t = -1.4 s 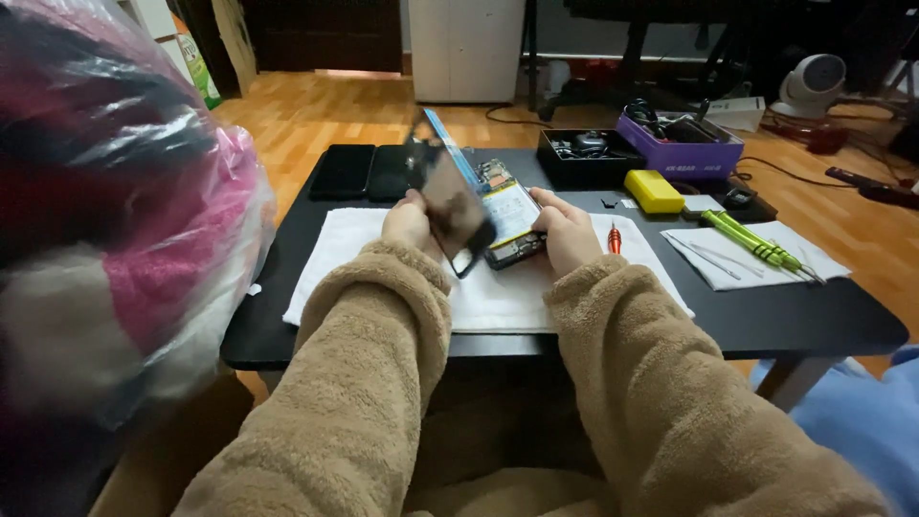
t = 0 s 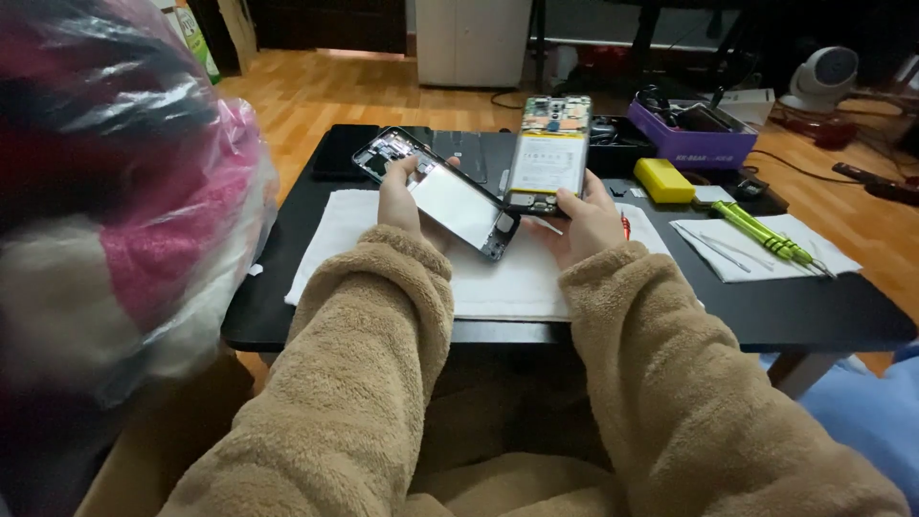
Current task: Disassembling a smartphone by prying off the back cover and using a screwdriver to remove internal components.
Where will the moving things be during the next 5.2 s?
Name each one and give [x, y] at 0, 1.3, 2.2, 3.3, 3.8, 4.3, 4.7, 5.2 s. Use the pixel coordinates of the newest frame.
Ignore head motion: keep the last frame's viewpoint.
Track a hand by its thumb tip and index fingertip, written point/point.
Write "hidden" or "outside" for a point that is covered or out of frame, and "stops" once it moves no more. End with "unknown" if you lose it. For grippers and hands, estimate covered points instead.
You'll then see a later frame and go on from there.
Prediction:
dark phone frame with silver inner plate: [442, 194] [447, 199] [426, 189] [443, 198] [512, 228] [527, 246] stops
phone body with exposed battery: [550, 155] [537, 157] [464, 140] [461, 161] stops
red screwdriver: [625, 225] [625, 225] [625, 225] [625, 225] [625, 225] [637, 200] [599, 190] [560, 181]
left hand: [422, 158]/[445, 158] [390, 155]/[387, 151] [395, 171]/[380, 159] [395, 173]/[383, 166] [446, 203]/[443, 198] [462, 204]/[463, 215] [452, 201]/[463, 203] [464, 219]/[474, 214]
right hand: [563, 190]/[582, 163] [575, 156]/[567, 163] [488, 136]/[499, 137] [488, 162]/[484, 144] [609, 234]/[621, 213] [642, 186]/[605, 182] outside [555, 159]/[548, 180]

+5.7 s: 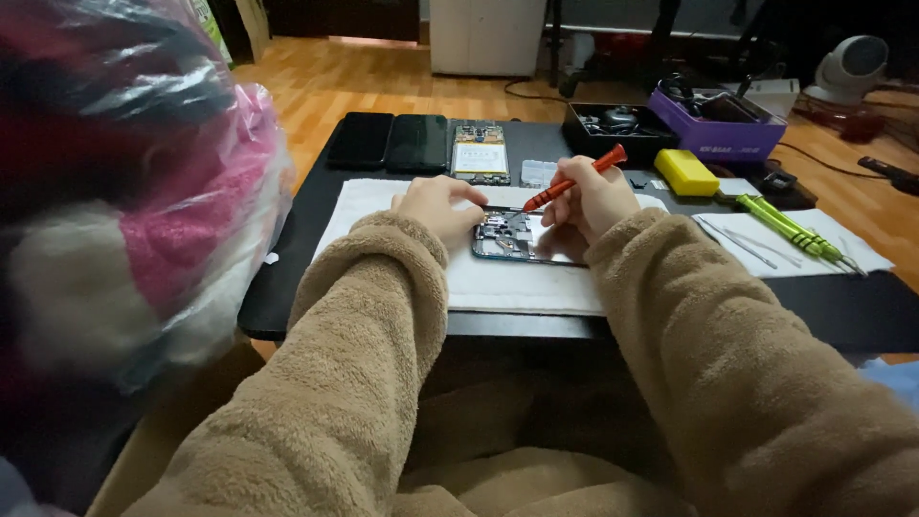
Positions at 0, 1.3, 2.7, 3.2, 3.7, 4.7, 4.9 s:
red screwdriver: [569, 182] [566, 181] [562, 171] [579, 163] [596, 131] [557, 159] [552, 161]
right hand: [558, 164]/[545, 184] [564, 153]/[552, 181] [554, 193]/[552, 178] [561, 175]/[561, 163] [566, 137]/[573, 132] [529, 161]/[520, 185] [527, 165]/[517, 185]

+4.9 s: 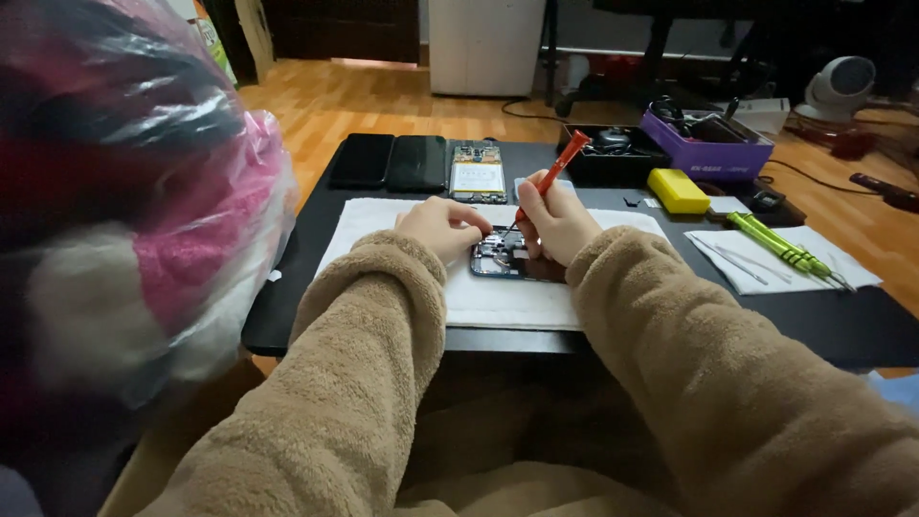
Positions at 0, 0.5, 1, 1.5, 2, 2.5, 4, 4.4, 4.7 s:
red screwdriver: [547, 180] [547, 180] [545, 181] [516, 170] [512, 171] [535, 175] [521, 173] [533, 179] [532, 176]
right hand: [523, 183]/[514, 203] [522, 183]/[513, 203] [519, 185]/[512, 203] [494, 186]/[502, 192] [510, 191]/[496, 183] [507, 175]/[505, 202] [505, 193]/[503, 209] [515, 217]/[504, 221] [491, 175]/[502, 214]

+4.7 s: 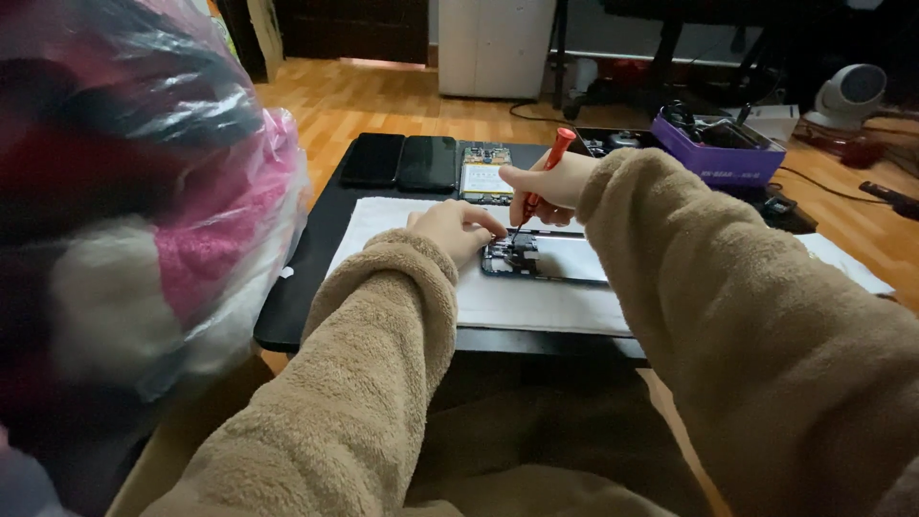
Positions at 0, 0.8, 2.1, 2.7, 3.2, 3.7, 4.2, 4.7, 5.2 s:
red screwdriver: [543, 178] [550, 186] [554, 174] [554, 187] [563, 183] [585, 158] [529, 209] [520, 222] [572, 196]
left hand: [482, 239]/[506, 234] [501, 242]/[507, 233] stops
right hand: [502, 177]/[512, 216] [531, 214]/[513, 225] [537, 223]/[521, 228] [529, 209]/[528, 214] [535, 214]/[525, 211] [563, 171]/[550, 176] [517, 239]/[515, 229] [519, 239]/[522, 233] [568, 213]/[567, 199]

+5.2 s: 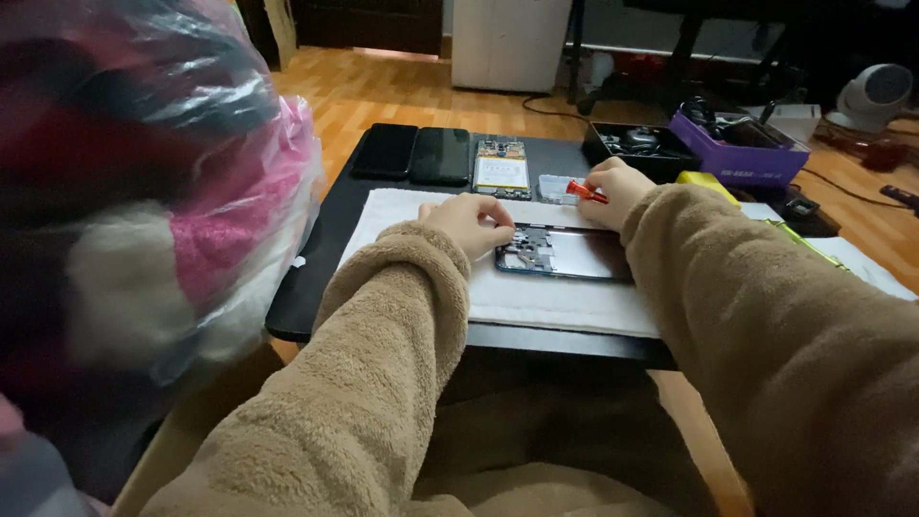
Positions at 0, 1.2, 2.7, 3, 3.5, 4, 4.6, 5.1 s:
red screwdriver: [589, 192] [587, 185] [697, 181] [709, 199] [698, 201] [700, 206] [688, 208] [687, 214]
left hand: [514, 235]/[512, 229] [494, 216]/[500, 214] [500, 205]/[510, 212] [491, 195]/[511, 214] [491, 184]/[510, 216] [489, 180]/[509, 216] [491, 186]/[511, 212] [492, 188]/[510, 212]
right hand: [584, 210]/[583, 196] [579, 196]/[578, 185] [675, 211]/[685, 192] [690, 215]/[704, 208] [685, 212]/[697, 213] [687, 216]/[696, 218] [686, 223]/[685, 209] [691, 223]/[683, 210]

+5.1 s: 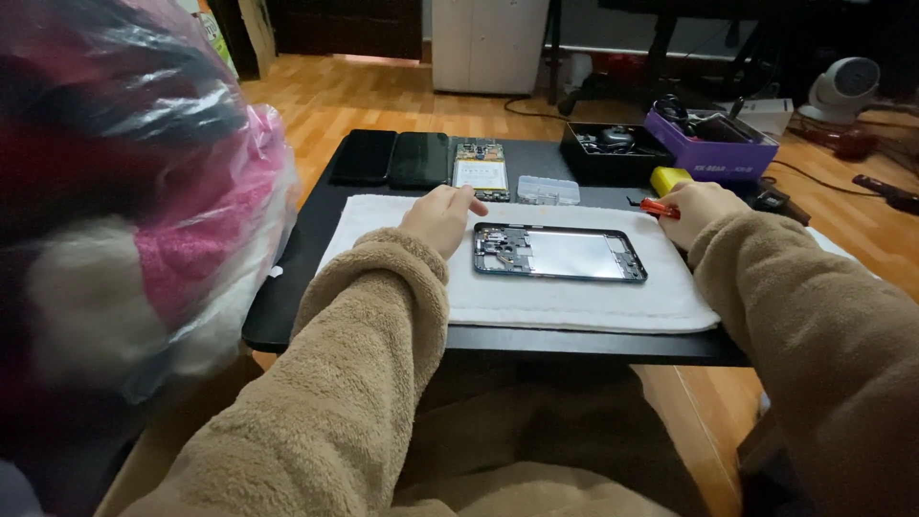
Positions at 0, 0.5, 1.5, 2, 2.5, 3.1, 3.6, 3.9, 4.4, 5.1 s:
red screwdriver: [662, 210] [673, 198] [559, 181] [537, 173] [522, 170] [522, 170] [522, 171] [521, 169] [514, 168] [530, 174]
left hand: [468, 191]/[488, 214] [466, 190]/[486, 221] [482, 230]/[492, 223] stops
right hand: [666, 219]/[659, 207] [668, 206]/[669, 205] [511, 181]/[521, 196] [509, 184]/[511, 203] [499, 189]/[498, 199] [505, 199]/[496, 179] [504, 197]/[508, 191] [503, 198]/[507, 196] [512, 201]/[502, 187] [499, 191]/[500, 208]

